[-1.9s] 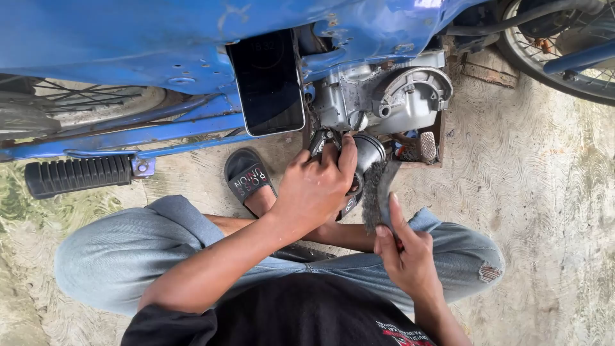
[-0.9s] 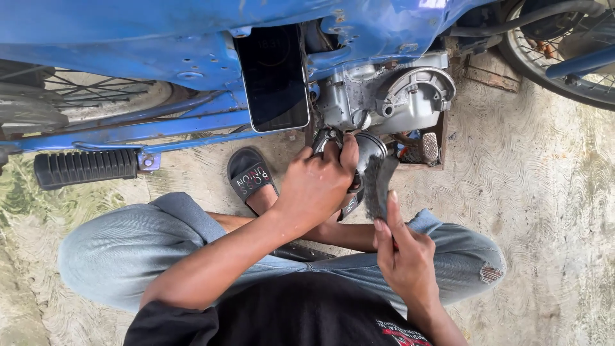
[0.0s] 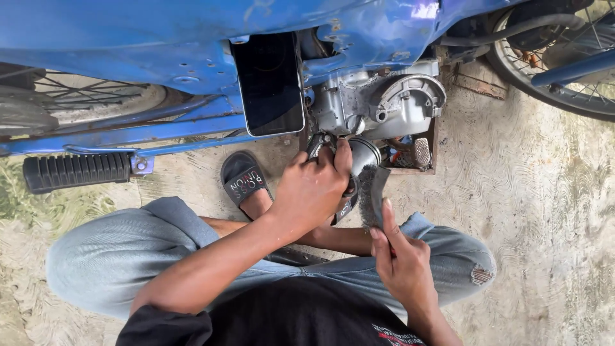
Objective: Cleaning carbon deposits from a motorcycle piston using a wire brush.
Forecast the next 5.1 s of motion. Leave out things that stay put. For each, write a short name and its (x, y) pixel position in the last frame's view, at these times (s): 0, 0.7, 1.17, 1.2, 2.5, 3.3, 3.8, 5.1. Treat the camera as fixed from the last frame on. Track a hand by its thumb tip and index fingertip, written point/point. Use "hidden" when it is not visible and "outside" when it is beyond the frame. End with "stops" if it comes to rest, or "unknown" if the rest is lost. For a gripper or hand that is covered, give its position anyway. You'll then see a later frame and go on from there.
wire brush with red handle: (377, 211) (381, 179) (388, 192) (389, 187) (392, 174) (395, 169) (399, 156) (392, 194)
left hand: (331, 168)/(336, 136) (331, 168)/(337, 135) (338, 176)/(350, 134) (338, 175)/(350, 134) (348, 179)/(356, 141) (347, 188)/(355, 143) stops
right hand: (376, 235)/(384, 202) (379, 209)/(390, 172) (383, 216)/(394, 182) (383, 214)/(395, 179) (386, 197)/(407, 161) (391, 195)/(408, 157) (393, 180)/(408, 141) (398, 216)/(397, 186)

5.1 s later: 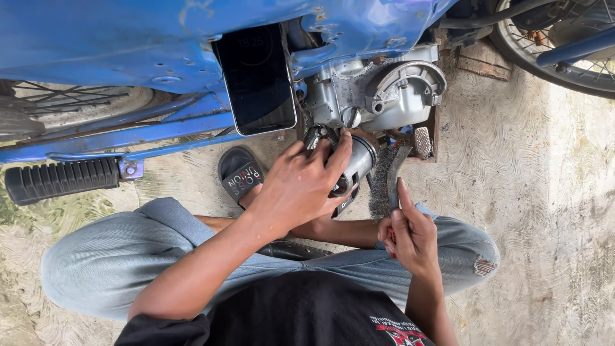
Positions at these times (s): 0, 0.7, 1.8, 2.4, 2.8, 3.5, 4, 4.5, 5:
wire brush with red handle: (390, 189) (387, 190) (382, 195) (382, 196) (382, 197) (385, 192) (390, 185) (391, 182) (391, 170)
right hand: (396, 211)/(395, 180) (389, 215)/(394, 182) (374, 220)/(392, 185) (376, 223)/(390, 188) (374, 224)/(389, 189) (383, 217)/(392, 183) (397, 212)/(397, 176) (402, 207)/(399, 172) (407, 197)/(398, 159)

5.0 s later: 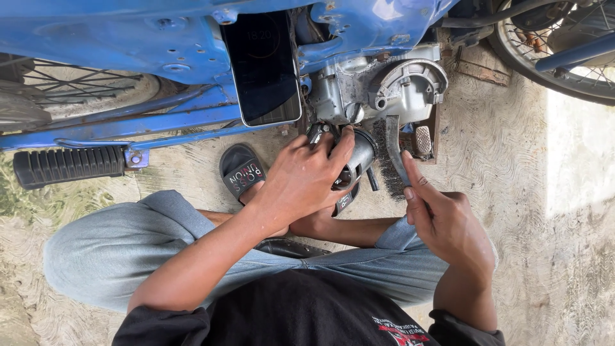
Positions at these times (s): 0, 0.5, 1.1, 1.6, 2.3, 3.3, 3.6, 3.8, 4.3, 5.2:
wire brush with red handle: (395, 165) (393, 154) (387, 137) (385, 123) (398, 119) (395, 141) (373, 173) (368, 181) (379, 174) (381, 168)
silver motorcycle piston: (357, 157) (355, 157) (352, 156) (351, 155) (348, 153) (347, 150) (349, 146) (350, 147) (357, 147) (354, 139)
left hand: (349, 177)/(350, 131) (349, 178)/(349, 133) (352, 175)/(348, 131) (350, 174)/(347, 128) (351, 173)/(347, 125) (352, 169)/(347, 122) (350, 165)/(346, 113) (349, 167)/(344, 115) (362, 168)/(349, 115) (339, 167)/(349, 109)
right hand: (411, 193)/(403, 155) (413, 184)/(401, 144) (408, 166)/(393, 126) (400, 155)/(390, 112) (400, 152)/(405, 107) (393, 171)/(409, 132) (370, 195)/(385, 166) (366, 203)/(378, 176) (374, 203)/(388, 169) (377, 185)/(387, 160)

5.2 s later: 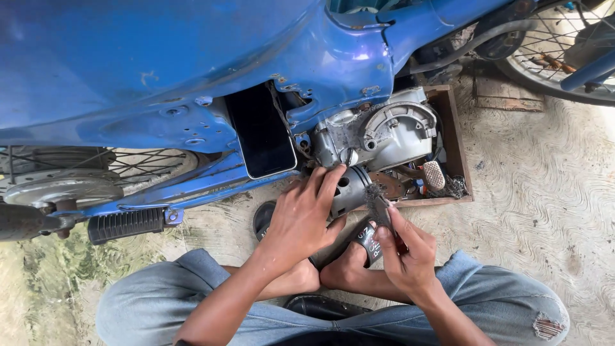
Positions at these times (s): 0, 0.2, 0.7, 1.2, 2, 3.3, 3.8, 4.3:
wire brush with red handle: (383, 214) (383, 215) (393, 220) (397, 223) (410, 218) (387, 239) (388, 231) (392, 209)
silver motorcycle piston: (350, 189) (349, 190) (351, 194) (352, 201) (356, 206) (354, 205) (358, 200) (359, 198)
left hand: (341, 216)/(338, 164) (358, 215)/(337, 165) (344, 220)/(342, 169) (335, 225)/(344, 182) (352, 228)/(337, 177) (344, 224)/(338, 177) (340, 222)/(338, 177) (338, 219)/(336, 179)
right hand: (383, 232)/(387, 206) (384, 229)/(385, 202) (400, 236)/(401, 209) (402, 237)/(398, 215) (409, 232)/(402, 216) (384, 257)/(391, 230) (386, 250)/(392, 224) (390, 232)/(403, 200)

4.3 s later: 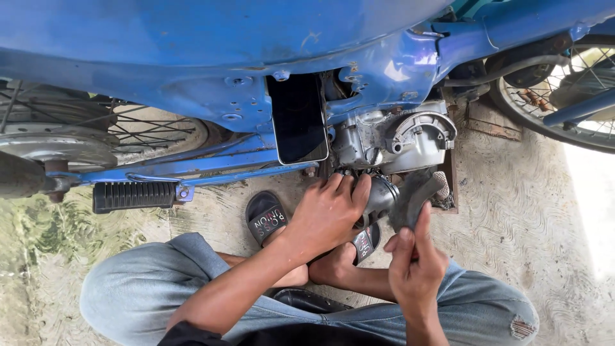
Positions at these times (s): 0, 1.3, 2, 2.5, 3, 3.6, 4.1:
wire brush with red handle: (410, 210) (407, 234) (407, 239) (394, 242) (400, 226) (401, 222) (396, 240)
left hand: (351, 215)/(359, 174) (352, 224)/(364, 170) (351, 222)/(367, 170) (349, 208)/(365, 170) (350, 205)/(364, 168) stops
right hand: (404, 232)/(423, 202) (405, 258)/(413, 228) (402, 263)/(413, 232) (391, 260)/(402, 233) (398, 248)/(408, 218) (402, 252)/(417, 214) (395, 261)/(406, 232)

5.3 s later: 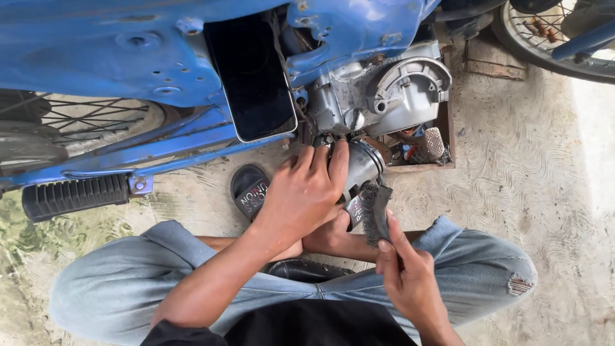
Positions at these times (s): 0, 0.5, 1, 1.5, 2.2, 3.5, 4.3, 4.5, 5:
wire brush with red handle: (381, 223) (385, 221) (399, 217) (388, 216) (382, 224) (376, 227) (390, 205) (384, 210) (369, 223)
left hand: (325, 180)/(336, 136) (325, 172)/(336, 136) (325, 184)/(338, 139) (328, 173)/(334, 139) (326, 166)/(334, 139) (328, 159)/(335, 135) (325, 161)/(330, 138) (322, 162)/(331, 137) (322, 157)/(329, 134)
right hand: (381, 247)/(384, 212) (397, 253)/(395, 213) (409, 243)/(406, 212) (392, 244)/(392, 222) (392, 258)/(381, 225) (386, 248)/(373, 221) (397, 228)/(398, 202) (390, 240)/(389, 210) (384, 239)/(372, 222)

